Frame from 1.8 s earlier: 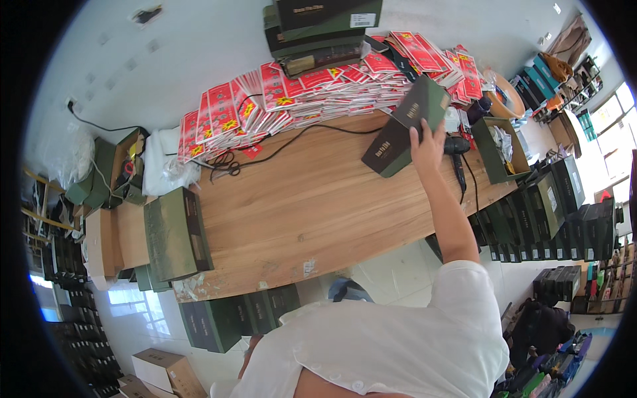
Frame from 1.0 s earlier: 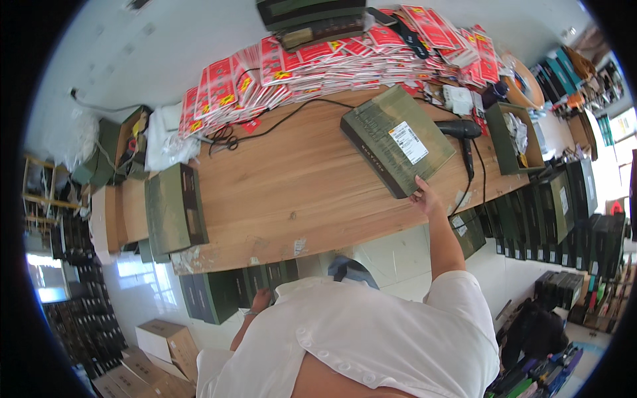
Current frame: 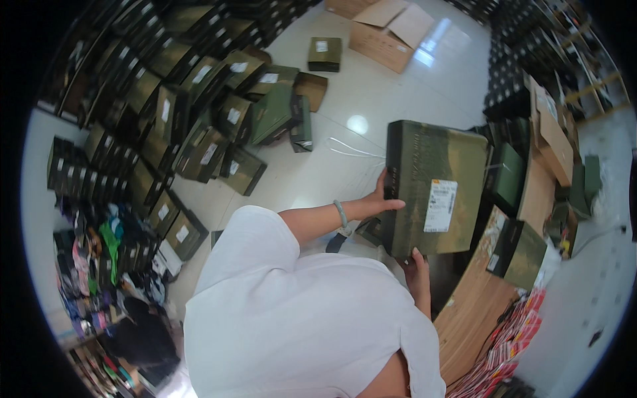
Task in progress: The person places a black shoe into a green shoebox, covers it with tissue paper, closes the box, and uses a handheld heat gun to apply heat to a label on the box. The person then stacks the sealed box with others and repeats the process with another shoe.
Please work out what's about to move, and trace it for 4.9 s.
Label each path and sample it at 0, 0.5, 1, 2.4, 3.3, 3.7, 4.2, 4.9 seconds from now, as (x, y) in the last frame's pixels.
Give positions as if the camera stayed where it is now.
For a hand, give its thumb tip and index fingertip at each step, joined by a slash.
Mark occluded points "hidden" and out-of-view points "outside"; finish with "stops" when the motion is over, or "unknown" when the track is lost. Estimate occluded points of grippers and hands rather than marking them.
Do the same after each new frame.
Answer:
green shoebox with white label: (435, 189) (250, 94) (209, 151) hidden hidden hidden hidden hidden
green shoebox without shipping label: (423, 188) (423, 188) (423, 188) (424, 184) (418, 248) (439, 349) (421, 346) (437, 348)
left hand: (404, 205)/(386, 170) (238, 109)/(249, 118) (330, 183)/(327, 184) (396, 186)/(413, 166) (374, 258)/(394, 224) (416, 336)/(436, 351) (444, 338)/(454, 336) (483, 308)/(473, 317)
right hand: (420, 252)/(421, 239) (403, 252)/(413, 247) (412, 290)/(423, 289) (463, 280)/(475, 280) (440, 288)/(444, 284) outside/(421, 385) (386, 374)/(387, 366) (406, 384)/(410, 376)

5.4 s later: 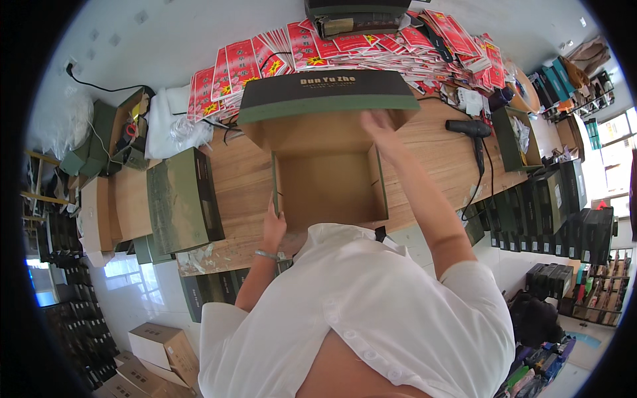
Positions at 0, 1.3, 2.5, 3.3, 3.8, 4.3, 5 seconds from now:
green shoebox without shipping label: (328, 164) (311, 171) hidden hidden (302, 172) stops
worn green shoebox with white label: (473, 229) (473, 229) (473, 229) (464, 227) (512, 241) (474, 187) (430, 162)
left hand: (281, 212)/(271, 194) (299, 203)/(292, 203) (455, 221)/(449, 216) (453, 210)/(445, 210) (494, 222)/(481, 222) (444, 206)/(435, 210) (422, 194)/(412, 201)
right hand: (365, 111)/(365, 100) (439, 235)/(455, 234) (464, 276)/(459, 279) (471, 242)/(463, 244) (525, 261)/(516, 261) (508, 185)/(499, 182) (460, 173)/(469, 167)

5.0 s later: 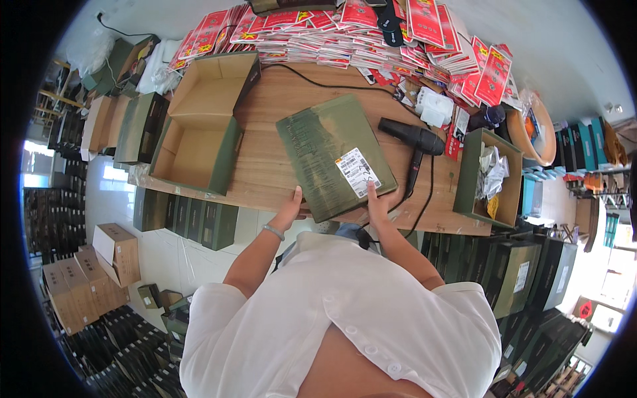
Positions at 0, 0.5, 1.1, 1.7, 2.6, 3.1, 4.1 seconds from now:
worn green shoebox with white label: (335, 157) (320, 153) (340, 131) (333, 119) stops
left hand: (304, 187)/(304, 192) (256, 174)/(249, 174) (236, 116)/(257, 113) (283, 184)/(287, 179) (290, 185)/(296, 176) (283, 176)/(283, 165) (291, 162)/(286, 154)
right hand: (370, 183)/(397, 184) (374, 150)/(375, 155) (432, 136)/(412, 137) (349, 196)/(360, 198) (316, 190)/(324, 197) (315, 192)/(318, 190) (296, 193)/(286, 190)

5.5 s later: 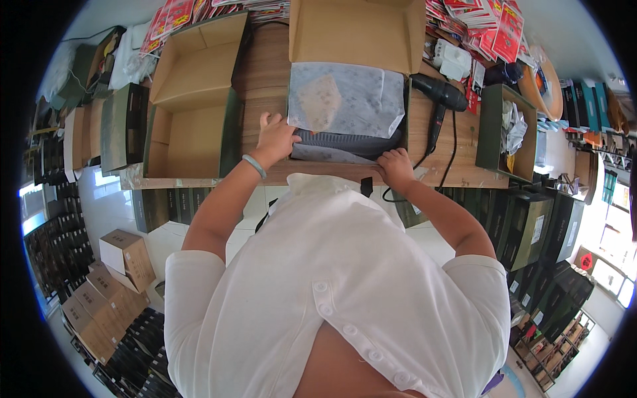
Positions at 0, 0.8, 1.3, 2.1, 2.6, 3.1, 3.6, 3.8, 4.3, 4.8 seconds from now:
dark gray shoes: (346, 129) (348, 129) (347, 129) (348, 121) (354, 120) (356, 116) (361, 118) (364, 109) (360, 107) (369, 98)
white tissue paper: (346, 101) (347, 102) (348, 102) (348, 106) (354, 112) (356, 116) (366, 119) (378, 115) (373, 111) (390, 109)
left hand: (297, 139)/(299, 128) (309, 159)/(308, 158) (307, 156)/(306, 156) (310, 155)/(312, 154) (315, 145)/(320, 142) (320, 96)/(323, 94) (358, 94)/(363, 93) (380, 102)/(384, 101) (365, 86)/(373, 87) (420, 111)/(428, 110)
right hand: (376, 170)/(381, 165) (369, 165)/(373, 164) (367, 162)/(369, 161) (376, 151)/(375, 153) (388, 149)/(383, 146) (401, 115)/(393, 109) (406, 122)/(403, 113) (420, 126)/(417, 116) (416, 117)/(412, 108) (436, 127)/(432, 122)

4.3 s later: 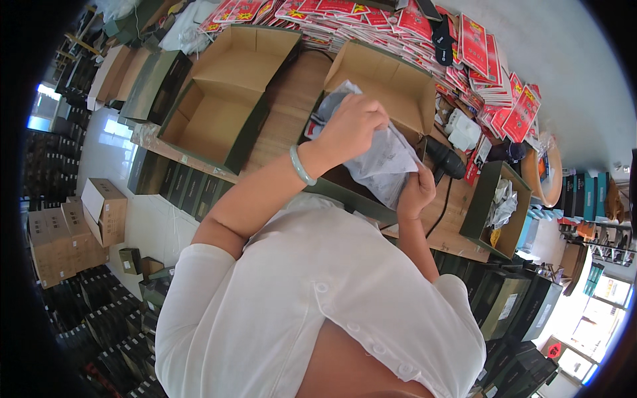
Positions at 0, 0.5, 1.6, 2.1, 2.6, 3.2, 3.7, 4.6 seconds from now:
dark gray shoes: (366, 147) (374, 141) (360, 140) (197, 114) (204, 109) (211, 120) (201, 125) (214, 125)
white tissue paper: (376, 154) (391, 156) (377, 149) (193, 111) (203, 101) (216, 113) (197, 102) (220, 115)
left hand: (375, 126)/(381, 128) (415, 157)/(422, 158) (367, 127)/(377, 127) (168, 95)/(170, 89) (181, 119)/(183, 118) (191, 142)/(192, 141) (168, 130)/(170, 123) (189, 134)/(174, 131)
right hand: (413, 169)/(412, 159) (428, 182)/(426, 177) (420, 171)/(417, 160) (234, 92)/(226, 83) (210, 124)/(205, 122) (219, 154)/(218, 153) (234, 150)/(251, 138) (231, 159)/(236, 145)

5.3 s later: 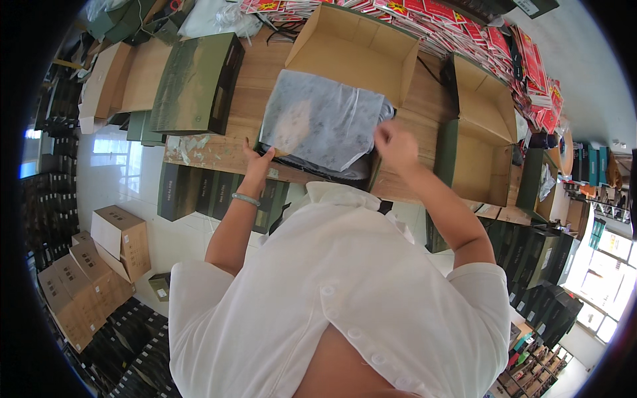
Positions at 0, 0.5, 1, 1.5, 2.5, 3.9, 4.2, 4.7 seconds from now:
green shoebox without shipping label: (336, 95) (339, 93) (341, 90) (341, 90) (343, 89) (333, 112) (297, 84) (243, 84)
left hand: (273, 146)/(248, 137) (270, 148)/(246, 135) (310, 114)/(314, 91) (317, 120)/(320, 99) (284, 143)/(278, 122) (280, 129)/(273, 126) (238, 128)/(242, 128) (230, 152)/(234, 149)
right hand: (371, 141)/(376, 127) (358, 141)/(348, 107) (336, 128)/(335, 103) (340, 140)/(339, 116) (389, 106)/(402, 96) (382, 140)/(390, 135) (299, 153)/(314, 106) (277, 133)/(286, 102)

